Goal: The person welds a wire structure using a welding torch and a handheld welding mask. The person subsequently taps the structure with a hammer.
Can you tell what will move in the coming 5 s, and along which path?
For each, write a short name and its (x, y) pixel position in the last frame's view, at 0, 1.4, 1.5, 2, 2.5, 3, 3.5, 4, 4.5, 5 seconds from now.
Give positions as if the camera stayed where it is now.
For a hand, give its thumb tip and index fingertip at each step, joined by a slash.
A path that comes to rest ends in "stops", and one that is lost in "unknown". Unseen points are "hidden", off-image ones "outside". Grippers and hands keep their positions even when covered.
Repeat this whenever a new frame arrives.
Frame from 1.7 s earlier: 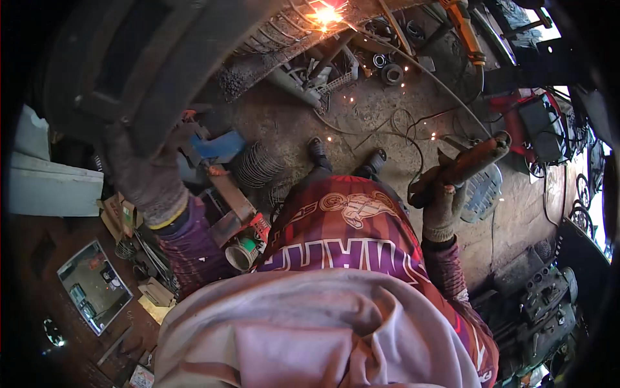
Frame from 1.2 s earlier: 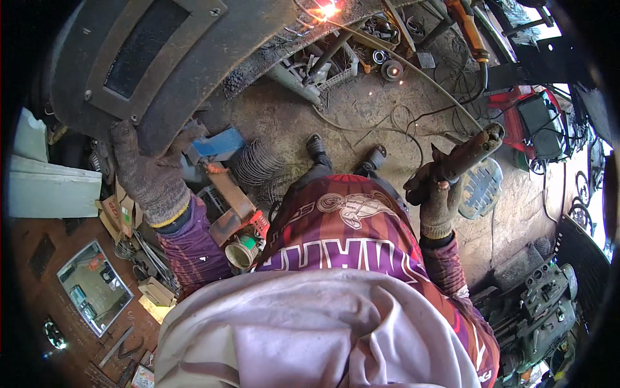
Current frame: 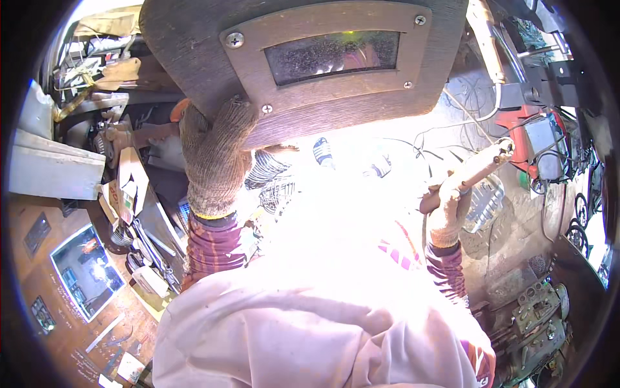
dark handheld welding mask: (310, 63) (302, 63) (288, 55) (153, 39) (229, 50) (317, 67) (171, 48) (151, 43) (253, 51) (279, 51)
left hand: (257, 121)/(246, 90) (245, 112)/(230, 90) (225, 108)/(210, 80) (121, 121)/(131, 84) (171, 114)/(175, 71) (241, 121)/(212, 90) (127, 133)/(143, 87) (124, 114)/(124, 87) (187, 108)/(185, 77) (196, 108)/(194, 84)
right hand: (461, 189)/(448, 169) (452, 189)/(449, 168) (447, 197)/(449, 178) (461, 193)/(454, 163) (451, 189)/(444, 160) (451, 190)/(445, 160) (463, 197)/(454, 162) (448, 191)/(442, 162) (445, 188)/(441, 158) (460, 201)/(448, 164)

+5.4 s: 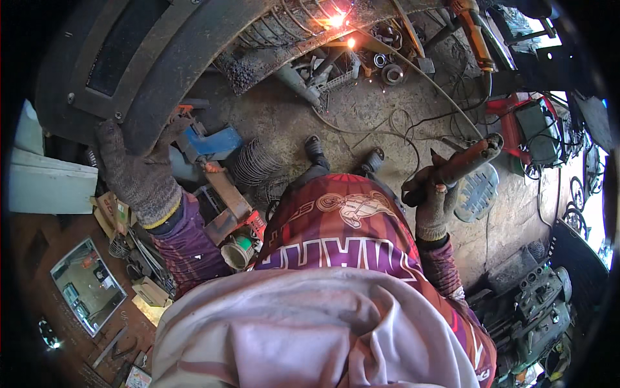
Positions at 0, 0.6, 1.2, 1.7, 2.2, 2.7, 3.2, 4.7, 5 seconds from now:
dark handheld welding mask: (136, 53) (180, 53) (163, 59) (160, 61) (165, 62) (253, 74) (284, 75) (283, 66) (284, 69)
welding torch (electrode holder with rod): (461, 164) (458, 159) (456, 163) (453, 163) (448, 161) (449, 155) stops
left hand: (132, 126)/(111, 110) (134, 124)/(135, 92) (133, 123)/(128, 98) (130, 123)/(131, 97) (136, 126)/(134, 98) (189, 126)/(182, 98) (237, 132)/(214, 109) (223, 125)/(200, 94) (245, 133)/(234, 110)
right hand: (442, 187)/(435, 157) (437, 184)/(430, 155) (435, 184)/(430, 157) (430, 186)/(427, 158) (428, 184)/(424, 157) stops

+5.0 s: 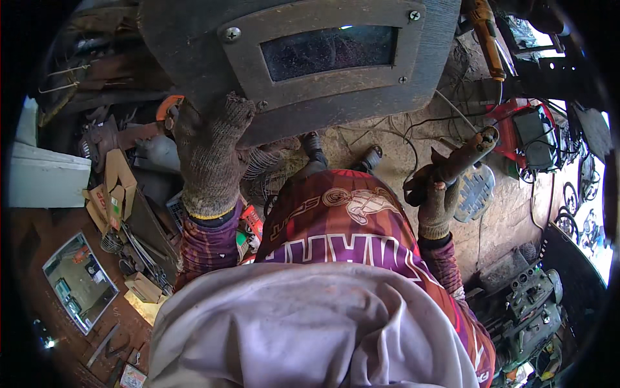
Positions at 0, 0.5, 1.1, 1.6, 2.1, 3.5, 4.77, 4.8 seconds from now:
dark handheld welding mask: (305, 61) (305, 63) (199, 45) (206, 43) (302, 64) (275, 59) (263, 46) (254, 43)
welding torch (electrode holder with rod): (461, 159) (459, 154) (465, 167) (460, 160) (458, 157) (438, 173) (453, 175) (455, 176)
left hand: (256, 126)/(250, 100) (255, 123)/(231, 90) (137, 132)/(147, 95) (142, 118)/(151, 74) (231, 122)/(209, 90) (231, 131)/(208, 110) (197, 113)/(175, 80) (188, 109)/(175, 76)
right hand: (439, 184)/(434, 155) (451, 174)/(431, 153) (441, 186)/(439, 158) (437, 180)/(436, 154) (437, 179)/(434, 152) (424, 175)/(430, 159) (422, 189)/(437, 166) (428, 193)/(441, 165)

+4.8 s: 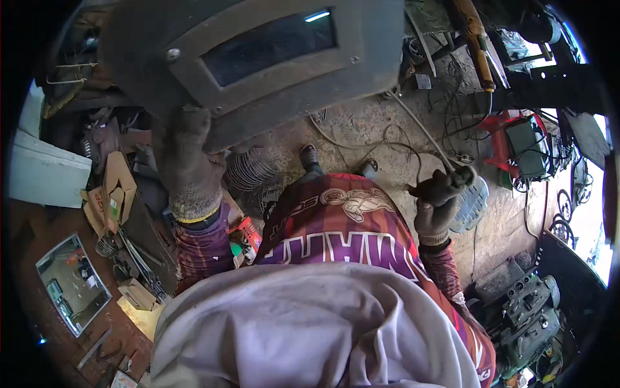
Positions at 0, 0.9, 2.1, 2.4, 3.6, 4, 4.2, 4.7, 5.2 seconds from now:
dark handheld welding mask: (257, 56) (219, 52) (319, 78) (318, 77) (304, 73) (241, 42) (204, 12) (235, 39) (420, 172)
welding torch (electrode holder with rod): (447, 185) (445, 171) (449, 170) (450, 169) (448, 167) (462, 196) (468, 200) (458, 207) (469, 210)
left hand: (193, 115)/(181, 83) (161, 116)/(156, 82) (258, 134)/(260, 116) (255, 128)/(247, 107) (239, 134)/(246, 117) (193, 110)/(186, 82) (145, 69)/(175, 41) (178, 90)/(197, 71) (381, 175)/(390, 159)
right hand: (420, 202)/(434, 175) (420, 191)/(426, 173) (426, 192)/(432, 164) (426, 192)/(434, 164) (422, 188)/(431, 163) (437, 208)/(444, 178) (447, 210)/(453, 183) (435, 218)/(437, 192) (451, 209)/(448, 199)

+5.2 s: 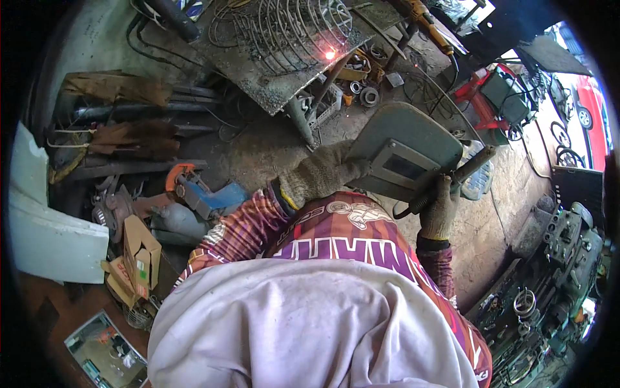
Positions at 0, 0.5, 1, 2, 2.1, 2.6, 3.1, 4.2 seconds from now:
dark handheld welding mask: (405, 155) (410, 154) (416, 148) (416, 127) (413, 127) (400, 130) (308, 124) (294, 91)
welding torch (electrode holder with rod): (463, 172) (472, 183) (477, 165) (480, 131) (479, 129) (472, 112) (474, 115) (447, 101)
dome-shaped wire cage: (295, 31) (311, 31) (306, 29) (281, 33) (281, 40) (294, 34) stops
left hand: (369, 167)/(374, 153) (274, 25)/(270, 31) (266, 22)/(261, 26) (230, 38)/(240, 37) (230, 43)/(237, 45) (326, 111)/(310, 107) (279, 167)/(273, 151) (235, 161)/(224, 135)
right hand: (447, 178)/(441, 171) (454, 181)/(451, 177) (459, 168)/(457, 161) (465, 136)/(462, 133) (462, 135)/(459, 132) (452, 124)/(449, 119) (453, 135)/(452, 120) (432, 126)/(429, 111)

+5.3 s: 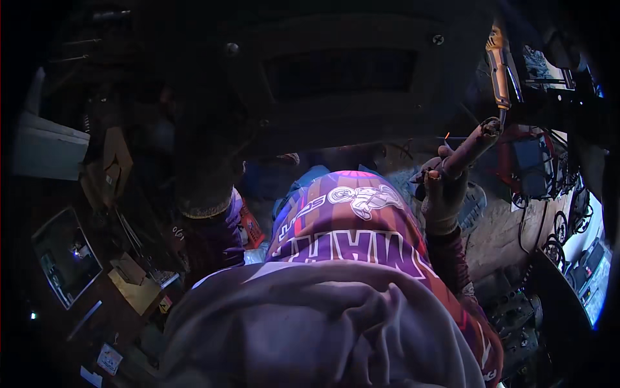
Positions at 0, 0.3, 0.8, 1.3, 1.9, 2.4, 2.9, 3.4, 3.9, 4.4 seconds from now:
dark handheld welding mask: (320, 76) (313, 74) (315, 73) (310, 74) (237, 62) (162, 65) (170, 60) (174, 58) (245, 65) (304, 76)
welding torch (electrode holder with rod): (465, 153) (467, 151) (466, 151) (466, 151) (466, 179) (453, 170) (450, 164) (447, 156) (447, 152) (450, 151)
left hand: (246, 132)/(241, 104) (247, 129)/(237, 101) (240, 126)/(222, 91) (235, 128)/(220, 103) (155, 139)/(154, 109) (115, 142)/(122, 105) (129, 131)/(139, 99) (128, 133)/(138, 99) (185, 158)/(195, 77) (240, 128)/(224, 94)
right hand: (432, 171)/(444, 150) (435, 165)/(442, 146) (432, 170)/(443, 146) (429, 170)/(441, 150) (437, 189)/(442, 162) (419, 180)/(433, 159) (415, 174)/(428, 155) (414, 170)/(426, 149) stops

